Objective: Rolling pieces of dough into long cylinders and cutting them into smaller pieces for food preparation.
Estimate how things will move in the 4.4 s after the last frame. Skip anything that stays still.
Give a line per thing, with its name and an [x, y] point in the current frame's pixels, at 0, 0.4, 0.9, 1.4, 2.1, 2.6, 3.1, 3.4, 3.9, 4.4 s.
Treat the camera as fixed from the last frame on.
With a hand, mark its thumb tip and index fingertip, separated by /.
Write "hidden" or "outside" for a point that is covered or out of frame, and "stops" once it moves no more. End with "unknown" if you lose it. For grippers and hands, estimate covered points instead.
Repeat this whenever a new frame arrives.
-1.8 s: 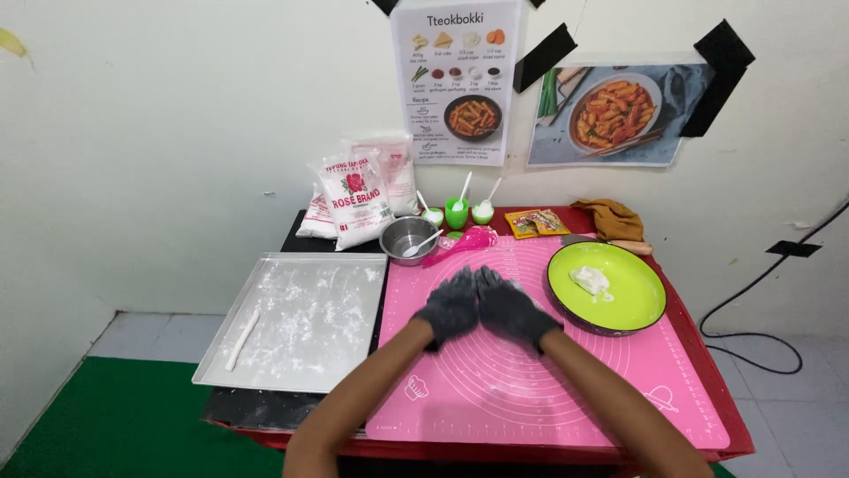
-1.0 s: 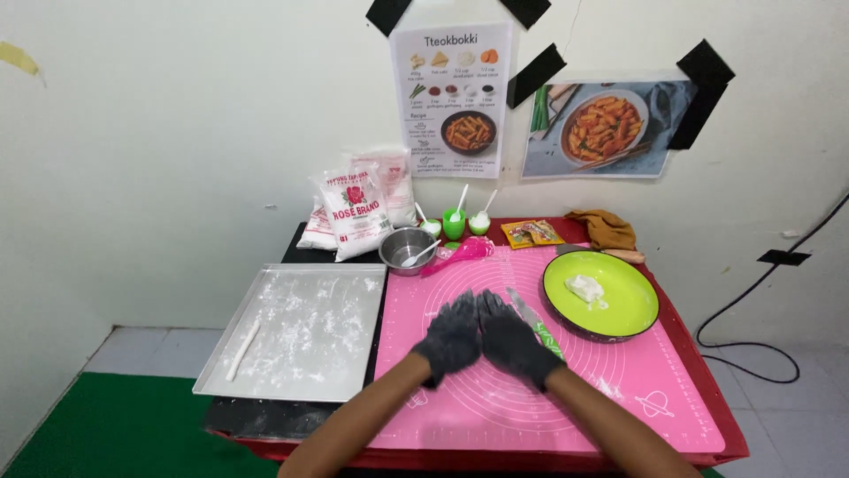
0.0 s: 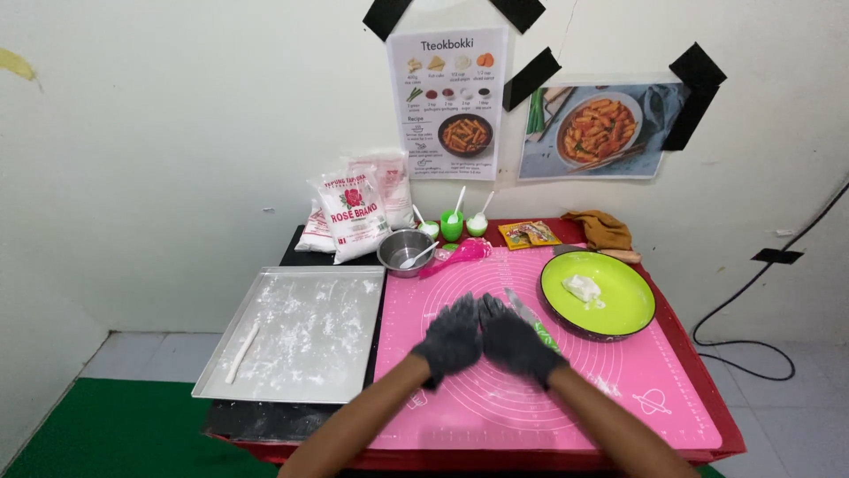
green-handled knife: [535, 323] [535, 323] [535, 323] [535, 323] [535, 323] [535, 323] [535, 323] [535, 323] [530, 325] [517, 340]
left hand: [486, 336]/[483, 303] [466, 305]/[467, 278] [480, 303]/[477, 282] [491, 399]/[492, 351] [486, 317]/[487, 291] [488, 396]/[489, 356] [488, 317]/[483, 284] [486, 363]/[486, 328] [429, 307]/[432, 287] [435, 340]/[426, 302]
right hand: [479, 342]/[474, 310] [501, 313]/[492, 286] [468, 313]/[464, 286] [506, 376]/[496, 344] [477, 315]/[474, 299] [509, 385]/[501, 352] [476, 316]/[479, 290] [503, 351]/[490, 323] [536, 336]/[546, 333] [511, 368]/[525, 326]

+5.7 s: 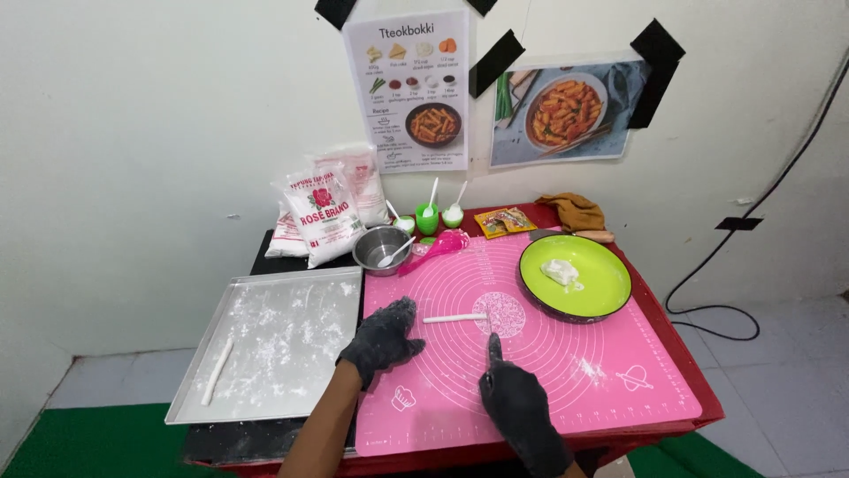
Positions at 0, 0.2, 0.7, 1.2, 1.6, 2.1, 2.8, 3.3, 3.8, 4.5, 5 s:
white dough rope: [455, 317] [455, 317] [455, 317] [455, 317] [455, 317] [455, 317] [460, 299] [458, 292] [455, 286] [456, 302] [457, 317]
green-handled knife: [494, 340] [458, 342] [430, 344] [430, 344] [441, 338] [524, 319] [526, 323] stops
left hand: [423, 343]/[410, 302] [423, 343]/[410, 301] [422, 348]/[409, 304] [424, 349]/[409, 305] [421, 346]/[407, 301] [438, 350]/[441, 318] [449, 303]/[445, 274] [454, 330]/[456, 295] [438, 278]/[441, 255] [448, 308]/[453, 283] [446, 354]/[457, 321]
right hand: [484, 376]/[495, 334] [453, 381]/[461, 337] [422, 384]/[430, 371] [419, 383]/[429, 354] [449, 363]/[451, 358] [533, 333]/[536, 313] [472, 299]/[464, 275] [468, 323]/[461, 303] [472, 281]/[470, 266] [459, 299]/[454, 284] [484, 343]/[472, 320]

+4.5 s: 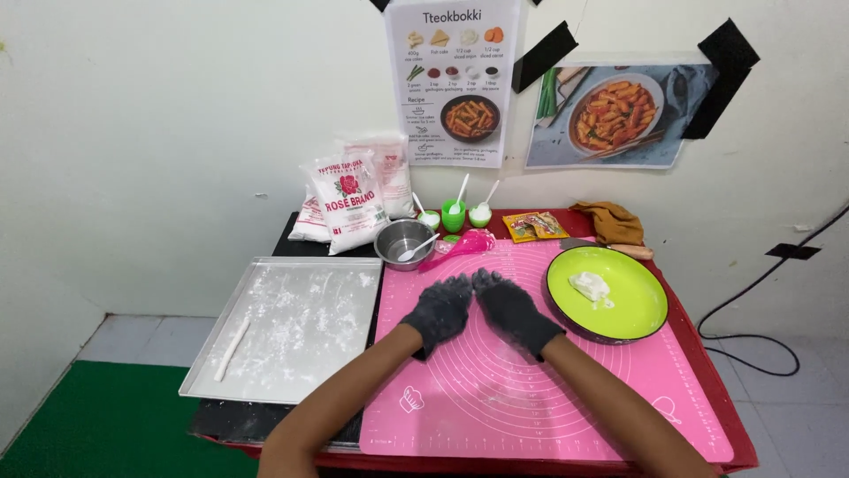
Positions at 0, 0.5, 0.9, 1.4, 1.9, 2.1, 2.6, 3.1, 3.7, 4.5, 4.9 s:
white dough rope: [476, 301] [476, 317] [475, 336] [474, 358] [475, 359] [467, 351] [330, 320] [237, 343] stops
left hand: [466, 306]/[474, 280] [461, 353]/[475, 321] [464, 359]/[478, 335] [452, 358]/[455, 332] [452, 356]/[445, 363] [443, 351]/[437, 360] [314, 326]/[306, 318] [228, 363]/[221, 365] [229, 379]/[222, 371] [215, 386]/[218, 390] [217, 388]/[219, 393]
right hand: [479, 297]/[475, 281] [501, 346]/[491, 322] [491, 362]/[484, 356] [498, 374]/[496, 347] [497, 367]/[495, 354] [489, 352]/[486, 339] [347, 305]/[344, 291] [250, 323]/[247, 318] [250, 322]/[243, 321] [268, 308]/[258, 315] [254, 319]/[254, 316]

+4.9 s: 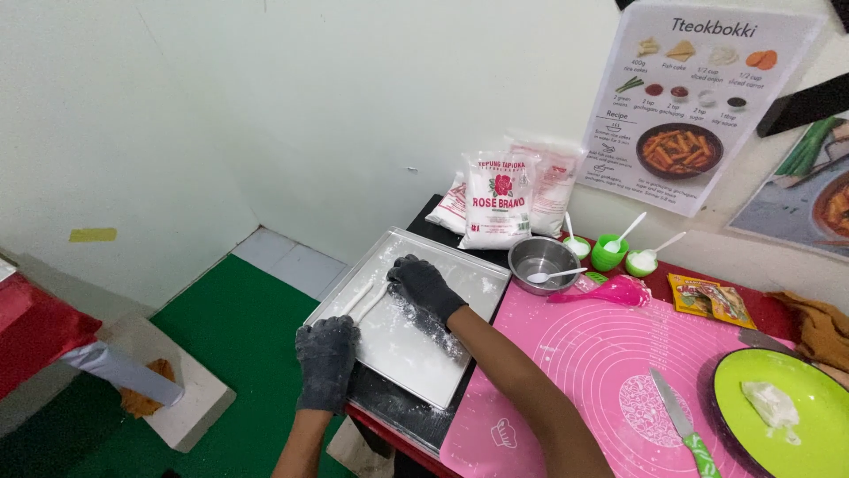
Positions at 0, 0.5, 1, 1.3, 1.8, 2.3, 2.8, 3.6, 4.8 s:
white dough rope: [369, 304] [365, 309] [363, 310] [362, 311] [358, 316] [360, 312] [355, 320] [374, 314] [374, 314]
left hand: [346, 333]/[346, 338] [346, 336]/[346, 337] [351, 338]/[343, 333] [349, 338]/[343, 332] [351, 338]/[343, 328] [343, 337]/[336, 324] [340, 333]/[338, 324] [351, 338]/[341, 321] [558, 360]/[558, 355]
right hand: [390, 284]/[391, 281] [383, 294]/[383, 287] [382, 294]/[379, 290] [380, 298]/[378, 290] [377, 300]/[378, 305] [383, 297]/[373, 291] [365, 311]/[356, 313] [416, 326]/[408, 314] [674, 405]/[667, 398]

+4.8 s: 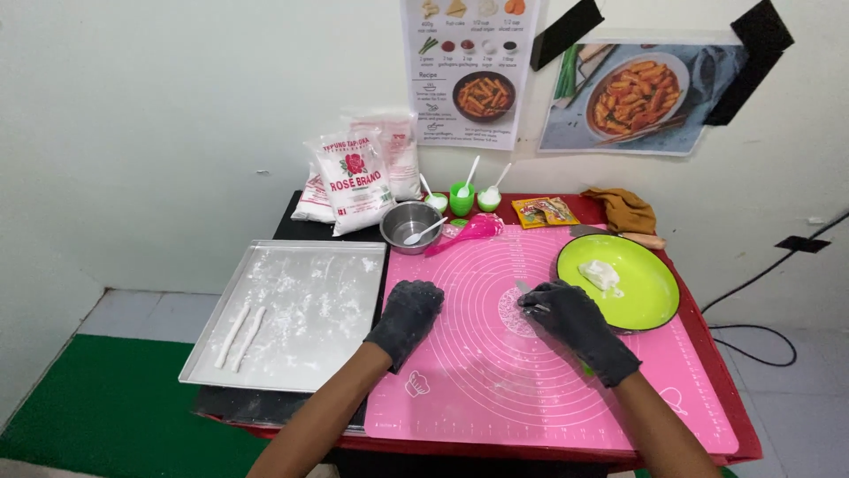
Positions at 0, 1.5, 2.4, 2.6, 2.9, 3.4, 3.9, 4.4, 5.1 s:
left hand: [438, 311]/[436, 307] [457, 266]/[492, 291] [465, 280]/[492, 292] [469, 281]/[493, 291] [470, 286]/[494, 293] [473, 287]/[491, 290] [474, 285]/[492, 286] [475, 284]/[495, 283] [481, 274]/[502, 272]
right hand: [525, 311]/[520, 308] [492, 305]/[490, 299] [604, 271]/[602, 268] [619, 283]/[609, 273] [598, 287]/[603, 270] [598, 284]/[597, 281] [607, 282]/[614, 278] [606, 278]/[607, 280] [621, 262]/[624, 262]

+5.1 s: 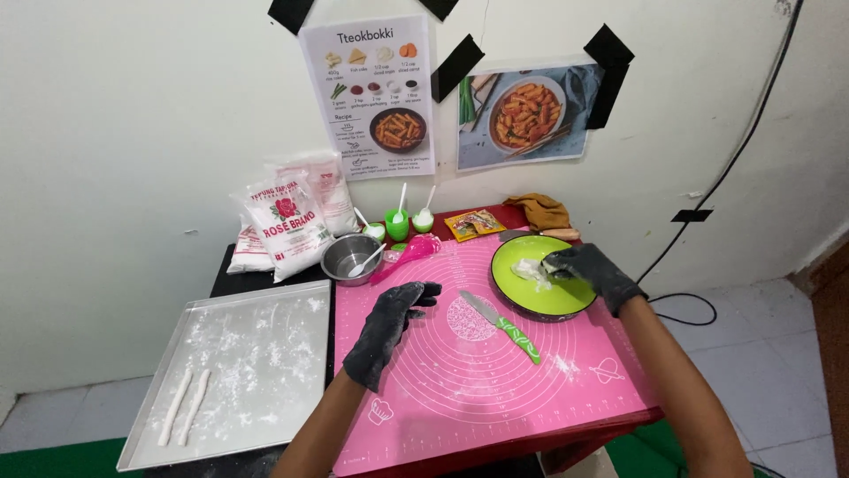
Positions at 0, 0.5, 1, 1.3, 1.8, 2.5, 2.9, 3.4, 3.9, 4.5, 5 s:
small white dough piece: [547, 267] [547, 259] hidden hidden hidden hidden [554, 269] [428, 299] [408, 294] [387, 288] [389, 294]
left hand: [419, 288]/[438, 282] [419, 285]/[439, 281] [418, 288]/[437, 284] [424, 285]/[442, 282] [541, 322]/[512, 267] [520, 312]/[507, 262] [520, 279]/[499, 249] [416, 255]/[450, 253] [399, 259]/[434, 260] [360, 258]/[400, 252] [362, 263]/[401, 255]
right hand: [545, 257]/[548, 256] [549, 250]/[551, 243] [543, 284]/[539, 264] [541, 288]/[539, 272] [551, 287]/[554, 283] [553, 292]/[555, 290] [556, 263]/[554, 259] [430, 297]/[431, 285] [419, 303]/[418, 297] [436, 355]/[431, 346] [433, 369]/[436, 362]

